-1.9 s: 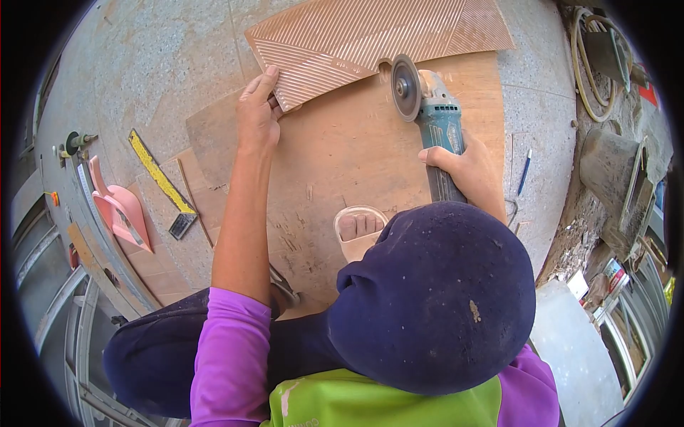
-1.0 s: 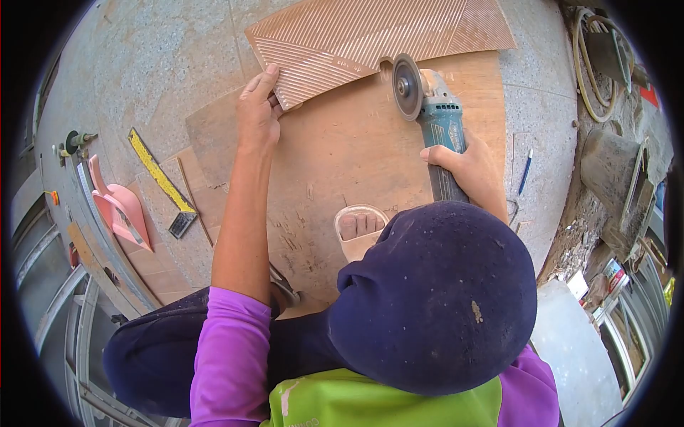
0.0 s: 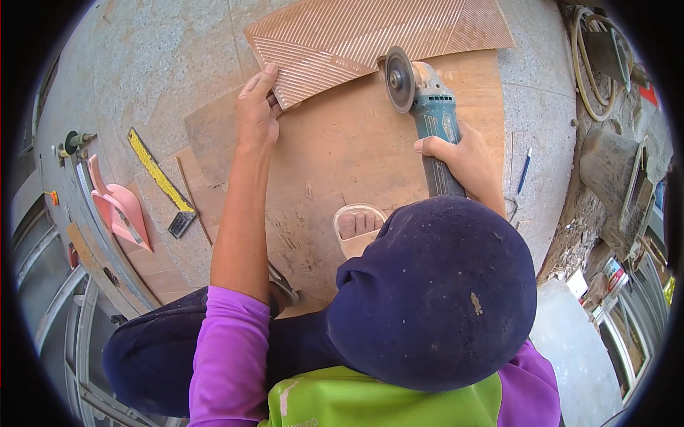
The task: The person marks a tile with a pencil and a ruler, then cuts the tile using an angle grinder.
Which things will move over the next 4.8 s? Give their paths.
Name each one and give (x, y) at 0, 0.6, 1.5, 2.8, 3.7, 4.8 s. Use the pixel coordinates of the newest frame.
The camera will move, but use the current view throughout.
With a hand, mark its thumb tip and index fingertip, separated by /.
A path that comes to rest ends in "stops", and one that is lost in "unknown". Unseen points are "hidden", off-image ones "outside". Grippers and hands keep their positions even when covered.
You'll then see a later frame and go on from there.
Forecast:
teal angle grinder: (434, 112) (434, 115) (445, 124) (433, 115) stops
right hand: (423, 145)/(437, 144) (423, 147)/(435, 146) (433, 157)/(445, 155) (423, 149)/(436, 149) stops

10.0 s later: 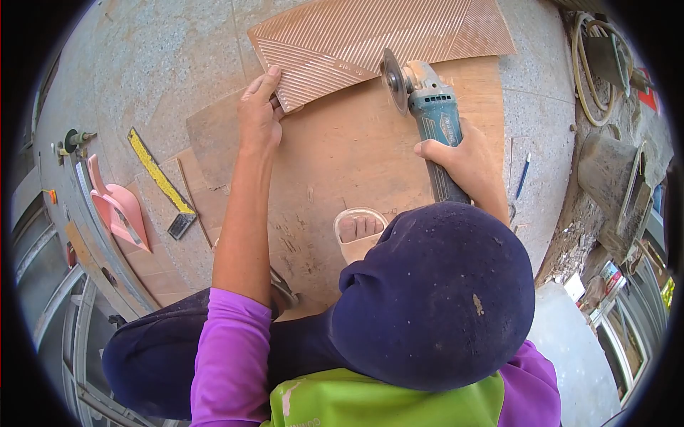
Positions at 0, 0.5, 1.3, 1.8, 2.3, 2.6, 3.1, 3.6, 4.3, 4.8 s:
teal angle grinder: (434, 112) (434, 115) (432, 114) (433, 117) (434, 119) (441, 122) (438, 115) (440, 112) (451, 123) (437, 112)
right hand: (423, 149)/(439, 143) (423, 151)/(440, 144) (424, 151)/(440, 142) (423, 155)/(441, 143) (426, 156)/(443, 144) (431, 159)/(446, 148) (430, 150)/(442, 144) (430, 146)/(442, 139) (441, 157)/(450, 152) (427, 145)/(438, 141)

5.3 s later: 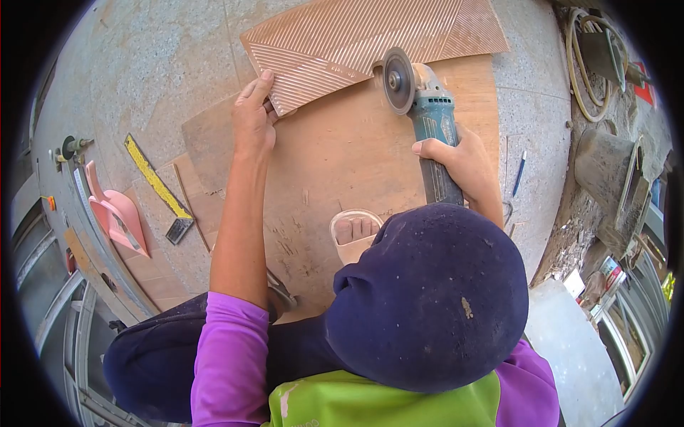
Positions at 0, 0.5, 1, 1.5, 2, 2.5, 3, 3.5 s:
teal angle grinder: (433, 114) (441, 123) (429, 116) (432, 118) (440, 128) (430, 121) stops
right hand: (421, 147)/(434, 142) (431, 156)/(439, 153) (418, 148)/(431, 147) (420, 150)/(430, 150) (429, 160)/(439, 155) (417, 153)/(431, 151) stops

